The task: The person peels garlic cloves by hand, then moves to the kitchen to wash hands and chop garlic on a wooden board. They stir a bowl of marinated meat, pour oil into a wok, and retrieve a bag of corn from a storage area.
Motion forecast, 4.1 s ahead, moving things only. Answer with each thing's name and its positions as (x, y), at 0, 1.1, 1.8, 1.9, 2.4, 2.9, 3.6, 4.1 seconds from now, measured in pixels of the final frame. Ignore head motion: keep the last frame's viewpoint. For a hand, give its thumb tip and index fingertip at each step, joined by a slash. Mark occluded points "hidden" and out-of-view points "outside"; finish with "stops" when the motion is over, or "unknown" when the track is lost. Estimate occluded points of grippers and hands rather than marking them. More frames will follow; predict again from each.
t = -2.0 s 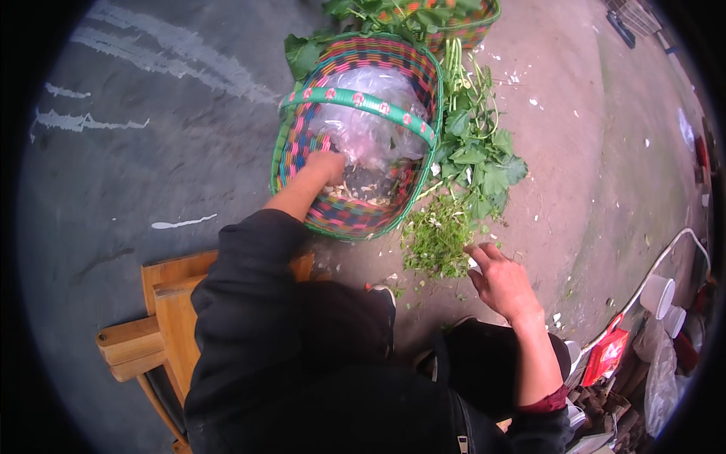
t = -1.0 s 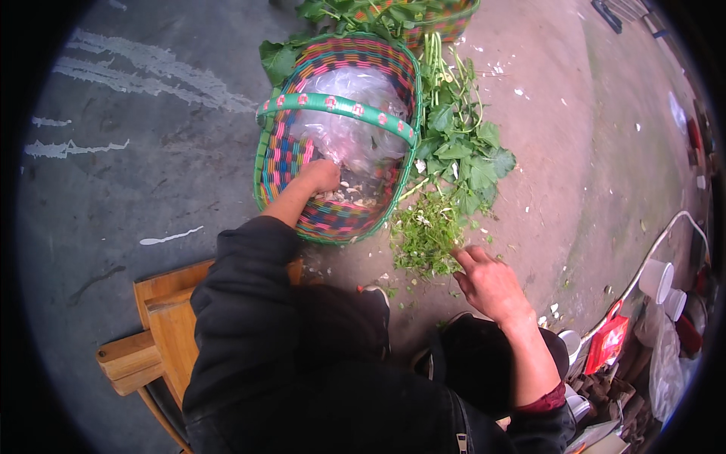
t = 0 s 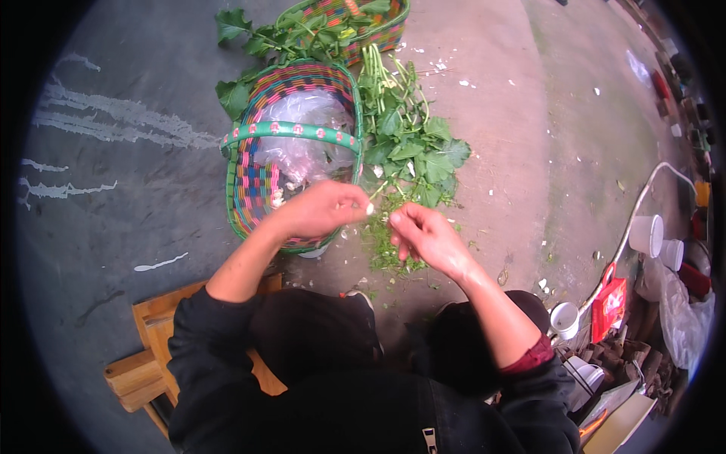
garlic clove: (370, 209) (420, 200) (421, 204) (423, 206) (416, 202) (402, 209) (411, 208) (409, 215)
left hand: (359, 219)/(358, 213) (417, 203)/(414, 205) (416, 203)/(407, 218) (417, 201)/(412, 220) (411, 205)/(413, 213) (400, 221)/(388, 217) (408, 218)/(406, 230) (406, 226)/(413, 206)
right hand: (393, 219)/(395, 232) (424, 217)/(420, 224) (429, 210)/(430, 213) (430, 211)/(432, 213) (421, 216)/(425, 215) (415, 209)/(415, 210) (422, 213)/(416, 210) (412, 222)/(410, 230)

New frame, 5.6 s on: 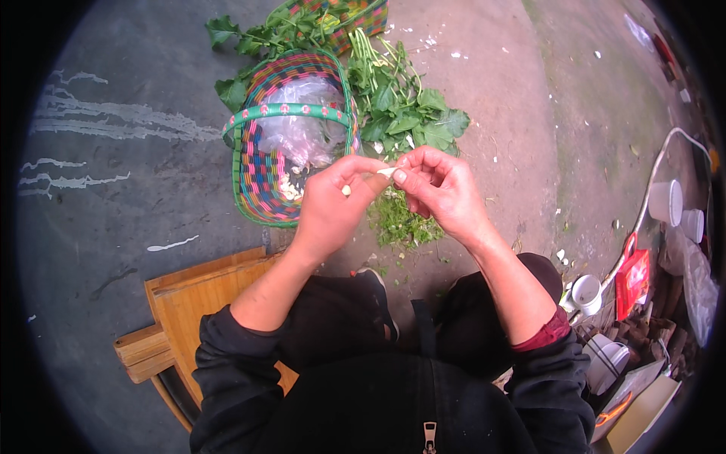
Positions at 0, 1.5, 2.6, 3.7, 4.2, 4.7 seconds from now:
garlic clove: (387, 171) (372, 175) hidden hidden hidden hidden
garlic clove: hidden hidden hidden (392, 157) (390, 164) (388, 174)
left hand: (384, 177)/(384, 170) (359, 162)/(371, 178) (295, 199)/(290, 192) (360, 133)/(368, 141) (384, 175)/(378, 169) (383, 182)/(378, 172)
right hand: (396, 176)/(399, 174) (390, 191)/(387, 185) (426, 236)/(411, 215) (390, 166)/(391, 147) (404, 166)/(401, 167) (400, 178)/(394, 182)

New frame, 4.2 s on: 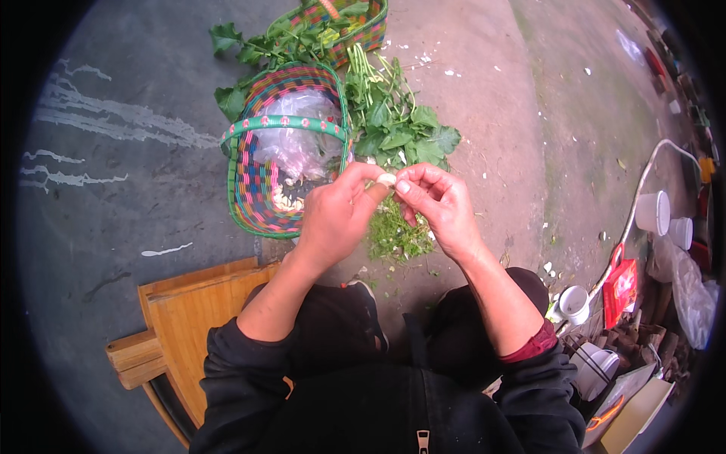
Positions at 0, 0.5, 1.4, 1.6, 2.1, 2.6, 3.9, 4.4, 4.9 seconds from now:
garlic clove: (387, 179) (385, 189) (386, 191) (389, 197) (381, 185) (388, 199) (386, 201) (385, 200) (388, 193)
left hand: (381, 190)/(375, 183) (380, 197)/(375, 187) (379, 198)/(378, 188) (385, 207)/(376, 205) (377, 191)/(383, 204) (382, 206)/(382, 211) (383, 201)/(381, 203) (379, 203)/(376, 202) (380, 204)/(381, 197)
right hand: (401, 182)/(397, 182) (396, 193)/(390, 197) (399, 194)/(397, 204) (399, 202)/(401, 211) (384, 225)/(395, 229) (397, 196)/(397, 198) (390, 198)/(394, 200) (391, 203)/(391, 200) (402, 190)/(395, 194)

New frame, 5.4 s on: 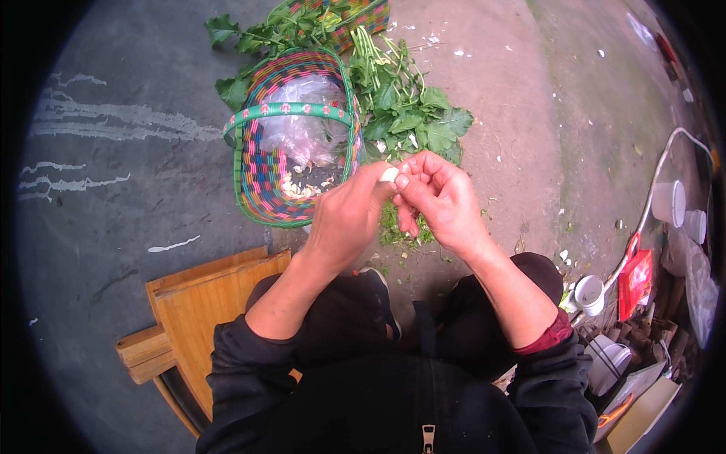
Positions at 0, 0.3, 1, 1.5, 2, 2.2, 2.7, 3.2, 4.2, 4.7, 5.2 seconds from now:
left hand: (391, 184)/(388, 172) (378, 172)/(385, 190) (390, 180)/(389, 189) (384, 177)/(383, 175) (377, 168)/(387, 185) (383, 173)/(385, 185) (375, 169)/(387, 186) (376, 169)/(374, 180) (381, 180)/(371, 189) (378, 175)/(382, 188) (371, 168)/(386, 195)
right hand: (397, 178)/(397, 179) (401, 176)/(395, 185) (409, 181)/(409, 191) (401, 178)/(399, 181) (399, 171)/(398, 175) (401, 173)/(399, 177) (404, 170)/(403, 170) (396, 184)/(398, 177) (398, 190)/(399, 192) (405, 188)/(404, 188) (413, 179)/(415, 188)

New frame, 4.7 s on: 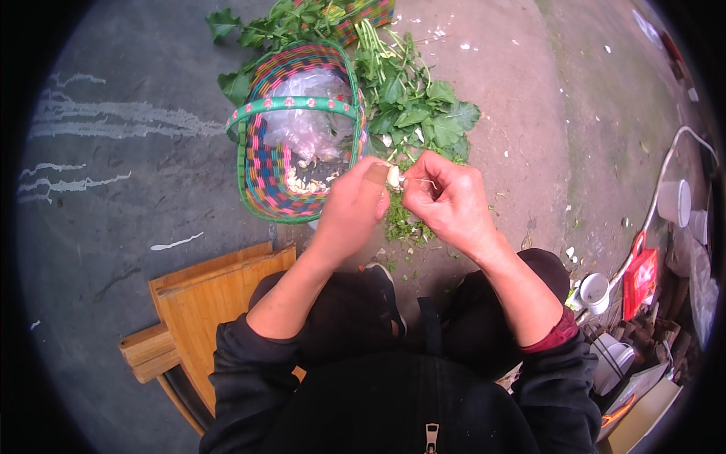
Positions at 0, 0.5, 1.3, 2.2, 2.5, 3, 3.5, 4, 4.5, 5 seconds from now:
handful of peeled garlic cloves: hidden (364, 207) hidden hidden (376, 214) (372, 207) (369, 194) (366, 181) hidden hidden
left hand: (385, 171)/(389, 184) (378, 163)/(394, 191) (389, 172)/(399, 191) (386, 168)/(401, 160) (385, 170)/(403, 167) (380, 163)/(398, 166) (399, 165)/(401, 161) (332, 131)/(386, 141) (332, 130)/(354, 147) unknown
right hand: (413, 184)/(411, 184) (421, 175)/(423, 184) (408, 185)/(412, 182) (396, 178)/(396, 180) (400, 182)/(398, 182) (397, 179)/(397, 179) (409, 179)/(412, 171) (453, 170)/(445, 158) (480, 128)/(462, 112) (531, 226)/(529, 198)

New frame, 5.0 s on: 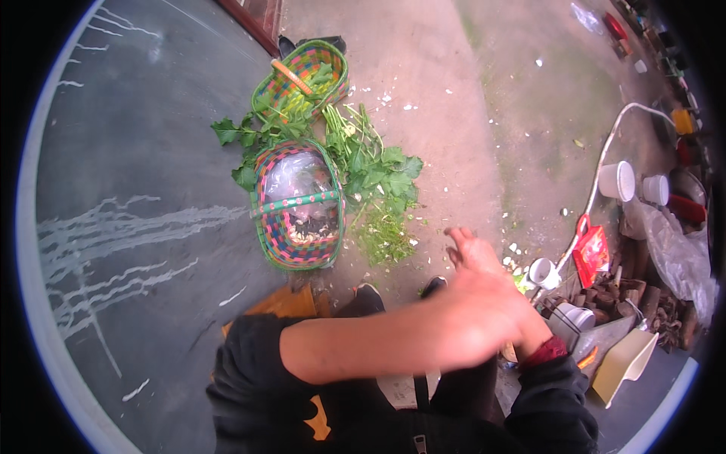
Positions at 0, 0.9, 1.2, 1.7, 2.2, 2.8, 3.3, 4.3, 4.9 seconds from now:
handful of peeled garlic cloves: hidden hidden hidden hidden hidden outside outside (607, 449) hidden
white faucet handle: hidden hidden hidden hidden hidden (632, 441) (632, 441) (639, 423) (637, 417)
right hand: (451, 252)/(449, 235) outside outside outside outside outside outside (639, 416)/(636, 413) (623, 427)/(623, 426)

